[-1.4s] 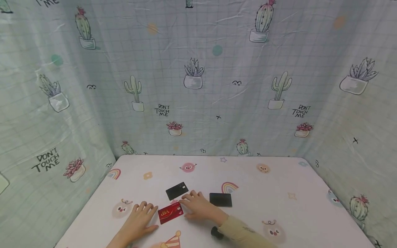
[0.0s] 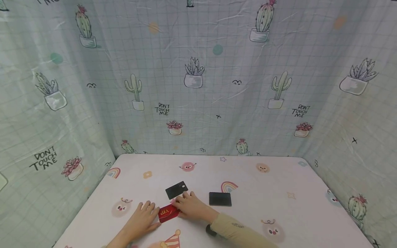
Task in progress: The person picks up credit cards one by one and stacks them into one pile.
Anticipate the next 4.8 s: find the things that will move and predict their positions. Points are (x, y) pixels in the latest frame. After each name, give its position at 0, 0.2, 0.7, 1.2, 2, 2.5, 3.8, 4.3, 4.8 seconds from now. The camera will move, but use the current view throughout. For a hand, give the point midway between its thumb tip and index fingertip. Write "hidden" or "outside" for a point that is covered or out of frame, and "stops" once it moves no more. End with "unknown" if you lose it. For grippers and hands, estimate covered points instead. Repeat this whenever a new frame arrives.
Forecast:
left hand: (158, 218) (159, 218) (162, 217) (162, 216) (163, 215) (165, 214) stops

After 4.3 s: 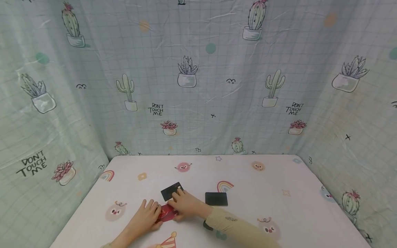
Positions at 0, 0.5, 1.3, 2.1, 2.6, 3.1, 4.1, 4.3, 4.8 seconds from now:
red VIP card: (166, 213) (167, 213) (173, 214) (178, 215) (185, 213) (191, 210) (202, 206) (205, 204) (210, 202)
left hand: (160, 216) (161, 216) (166, 217) (173, 218) (177, 218) (181, 215) (193, 209) (196, 208) (200, 204)
right hand: (169, 213) (170, 212) (175, 213) (183, 215) (188, 213) (195, 211) (208, 205) (211, 204) (215, 203)

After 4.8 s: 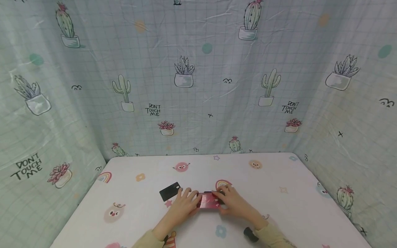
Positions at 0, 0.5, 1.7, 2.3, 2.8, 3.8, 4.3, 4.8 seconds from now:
left hand: (199, 203) (203, 200) (207, 199) stops

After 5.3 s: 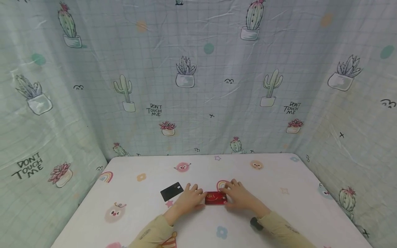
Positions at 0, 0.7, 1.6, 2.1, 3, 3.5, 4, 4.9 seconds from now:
left hand: (204, 200) (194, 201) (174, 197) (166, 196) stops
right hand: (221, 198) (213, 199) (198, 194) (187, 191) (179, 189) (177, 190) stops

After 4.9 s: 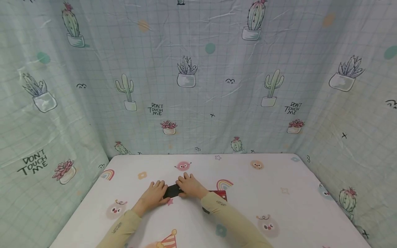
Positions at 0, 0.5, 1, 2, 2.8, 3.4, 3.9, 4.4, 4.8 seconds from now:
black chip card: (172, 191) (173, 191) (174, 190) (178, 190) (184, 192) (190, 192) (195, 193) (199, 193) (203, 193)
left hand: (166, 194) (166, 193) (167, 191) (172, 192) (178, 193) (184, 194) (188, 195) (191, 195) (194, 195)
right hand: (177, 190) (177, 190) (177, 190) (182, 191) (188, 192) (193, 193) (198, 193) (203, 193) (208, 193)

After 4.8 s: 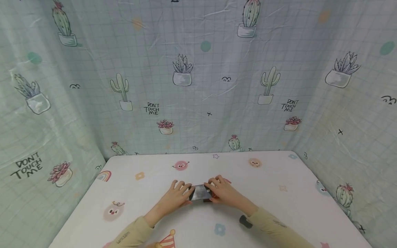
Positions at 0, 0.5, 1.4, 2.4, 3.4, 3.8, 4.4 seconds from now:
black chip card: (200, 192) (203, 193) (210, 194) (214, 195) stops
left hand: (192, 195) (194, 195) (200, 195) (205, 197) stops
right hand: (205, 193) (209, 194) (215, 194) (220, 195) stops

